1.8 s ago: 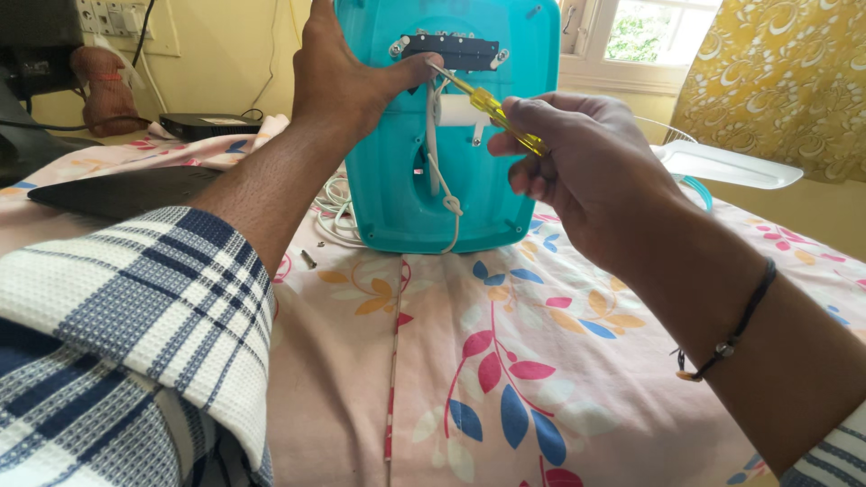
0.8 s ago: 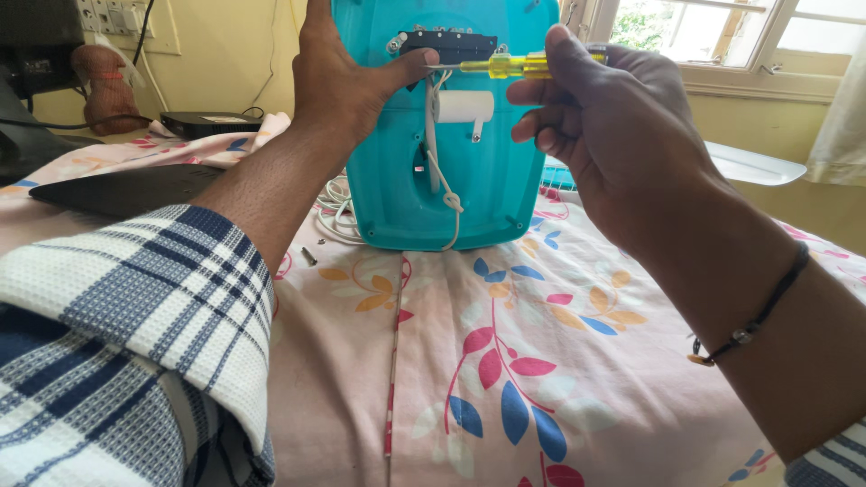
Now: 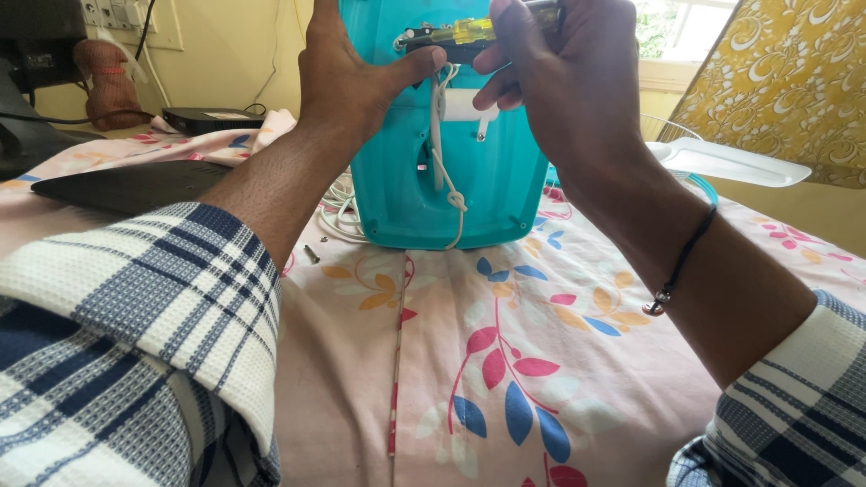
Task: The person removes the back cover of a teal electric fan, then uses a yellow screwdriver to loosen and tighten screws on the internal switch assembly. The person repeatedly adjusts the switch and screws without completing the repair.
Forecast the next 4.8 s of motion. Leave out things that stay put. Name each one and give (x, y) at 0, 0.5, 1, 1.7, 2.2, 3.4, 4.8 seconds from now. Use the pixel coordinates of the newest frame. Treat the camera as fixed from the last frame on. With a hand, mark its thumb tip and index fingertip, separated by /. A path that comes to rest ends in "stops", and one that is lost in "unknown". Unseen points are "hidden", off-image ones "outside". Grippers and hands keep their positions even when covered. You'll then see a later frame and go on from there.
yellow screwdriver: (479, 30) (439, 24) (439, 57) (628, 23) (594, 47) (569, 40) (561, 39)
right hand: (500, 1)/(491, 6) (459, 18)/(476, 25) (446, 76)/(439, 61) outside/(649, 19) (637, 33)/(613, 44) (589, 23)/(594, 23) (551, 39)/(560, 48)

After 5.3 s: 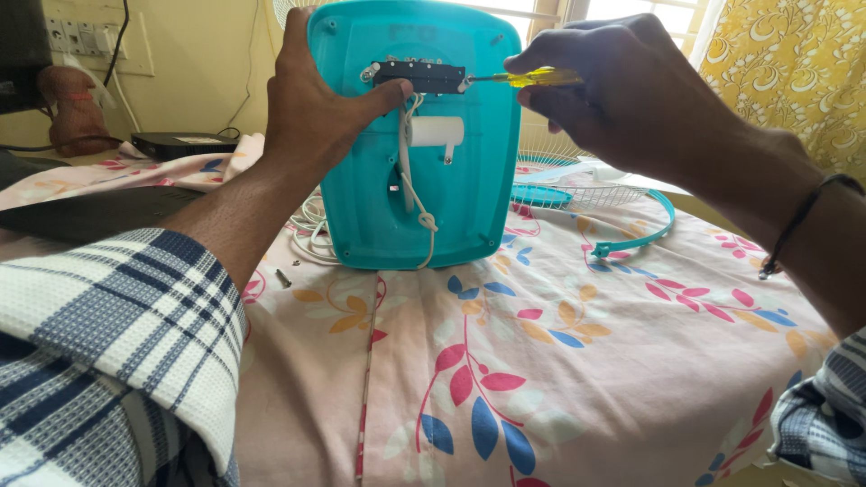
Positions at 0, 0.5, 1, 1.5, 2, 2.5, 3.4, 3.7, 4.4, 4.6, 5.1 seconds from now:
yellow screwdriver: (532, 77) (520, 86) (517, 75) (520, 82) (517, 80) (505, 80) (525, 137) (505, 150) (447, 85) (442, 61) (433, 68)
left hand: (402, 93)/(340, 27) (399, 93)/(336, 7) (404, 89)/(336, 28) (402, 90)/(339, 26) (400, 95)/(334, 13) (397, 96)/(329, 13) (400, 93)/(328, 38) (397, 91)/(340, 49) (399, 95)/(351, 70) stops
right hand: (524, 92)/(514, 71) (528, 85)/(526, 96) (526, 88)/(519, 70) (503, 94)/(506, 82) (522, 83)/(530, 84) (505, 90)/(505, 87) (539, 139)/(537, 143) (502, 168)/(492, 144) (462, 63)/(456, 80) (460, 44)/(457, 43) (450, 51)/(448, 59)

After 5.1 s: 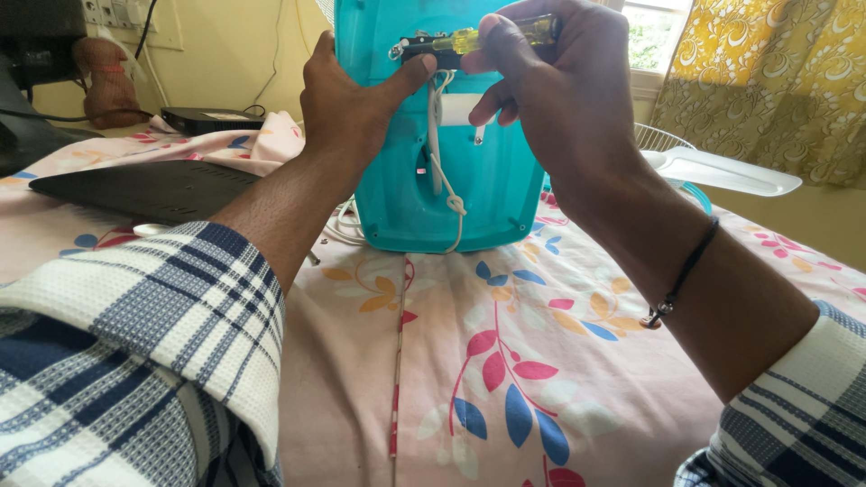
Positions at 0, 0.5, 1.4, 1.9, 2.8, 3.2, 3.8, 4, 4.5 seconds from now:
yellow screwdriver: (470, 41) (466, 46) (455, 48) (437, 53) (418, 50) (420, 36) (431, 42) (421, 43) (422, 48)
right hand: (489, 22)/(485, 32) (485, 31)/(473, 40) (469, 30)/(473, 22) (440, 49)/(466, 44) (426, 34)/(440, 67) (457, 84)/(449, 66) (440, 76)/(444, 48) (461, 68)/(449, 53) (433, 39)/(442, 48)

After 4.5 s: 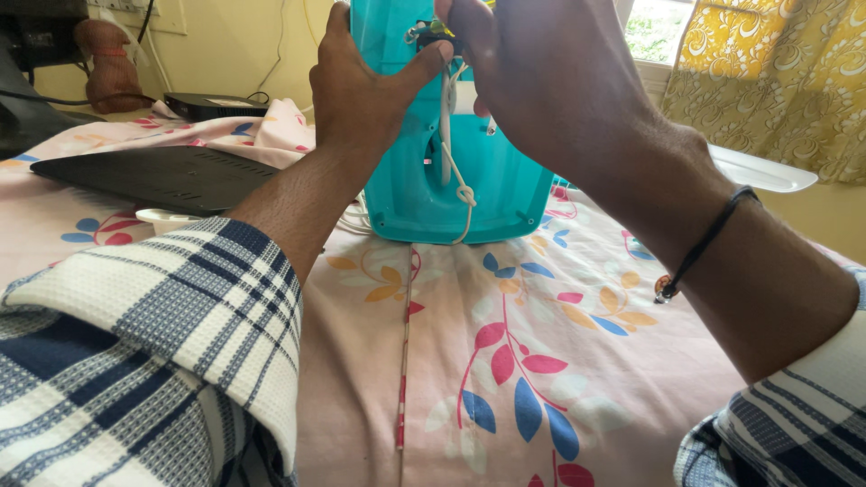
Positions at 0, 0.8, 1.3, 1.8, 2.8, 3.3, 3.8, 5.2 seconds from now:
yellow screwdriver: (441, 27) (470, 42) (477, 47) (468, 47) (462, 37) (449, 24) (476, 34) hidden
right hand: (454, 16)/(461, 28) (464, 59)/(443, 42) (494, 45)/(477, 42) (482, 38)/(462, 38) (461, 55)/(448, 44) (466, 38)/(472, 23) (447, 43)/(458, 27) (449, 33)/(462, 6)

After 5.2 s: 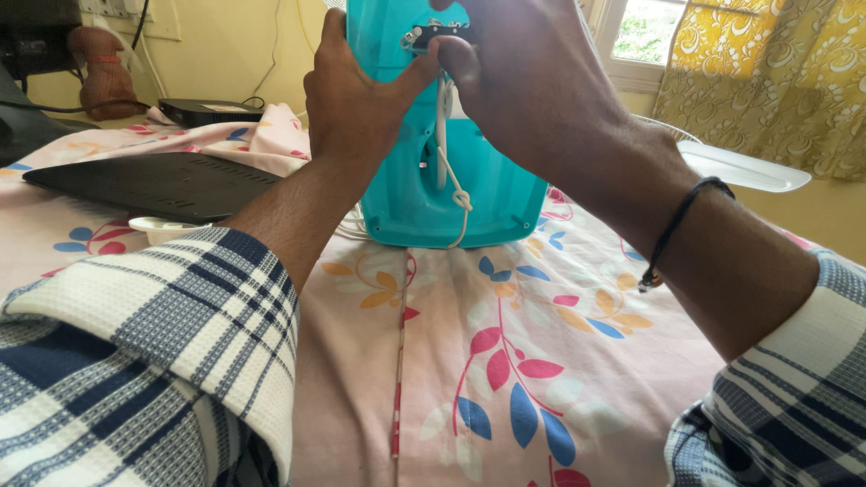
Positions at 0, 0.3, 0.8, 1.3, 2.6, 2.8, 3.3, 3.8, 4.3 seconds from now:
yellow screwdriver: hidden (476, 38) (529, 112) (495, 141) (561, 248) hidden hidden hidden hidden
left hand: (438, 56)/(380, 35) (442, 58)/(377, 31) (431, 50)/(365, 50) (403, 39)/outside (399, 62)/(385, 35) (403, 41)/(385, 20) (406, 45)/(392, 37) (392, 34)/(386, 22) (381, 32)/(375, 18)
right hand: (443, 41)/(455, 14) (475, 50)/(502, 31) (508, 121)/(522, 112) (473, 148)/(486, 137) (561, 143)/(566, 145) (508, 97)/(514, 100) (482, 126)/(486, 96) (479, 134)/(483, 96) (476, 137)/(482, 101)

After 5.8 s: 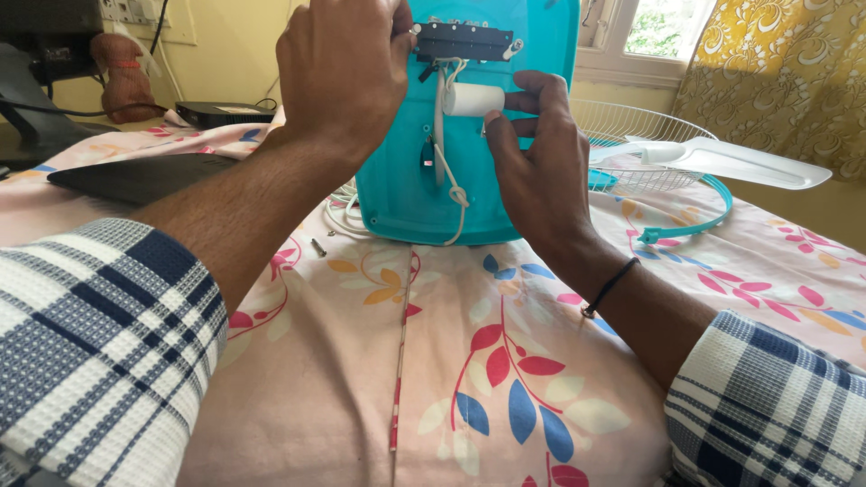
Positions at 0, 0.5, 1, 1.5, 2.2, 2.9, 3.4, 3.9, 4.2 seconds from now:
yellow screwdriver: hidden hidden hidden hidden hidden hidden (566, 230) (609, 72) (514, 55)
left hand: (413, 33)/(401, 32) (412, 28)/(401, 35) (411, 32)/(402, 36) (403, 30)/outside (411, 33)/(396, 26) (414, 29)/(393, 22) (434, 35)/outside (438, 46)/outside (439, 47)/outside
right hand: (491, 113)/(518, 77) (485, 118)/(510, 84) (485, 124)/(504, 93) (486, 124)/(505, 93) (485, 125)/(504, 91) (489, 127)/(504, 96) (566, 241)/(589, 235) (606, 84)/(619, 90) (508, 48)/(520, 54)

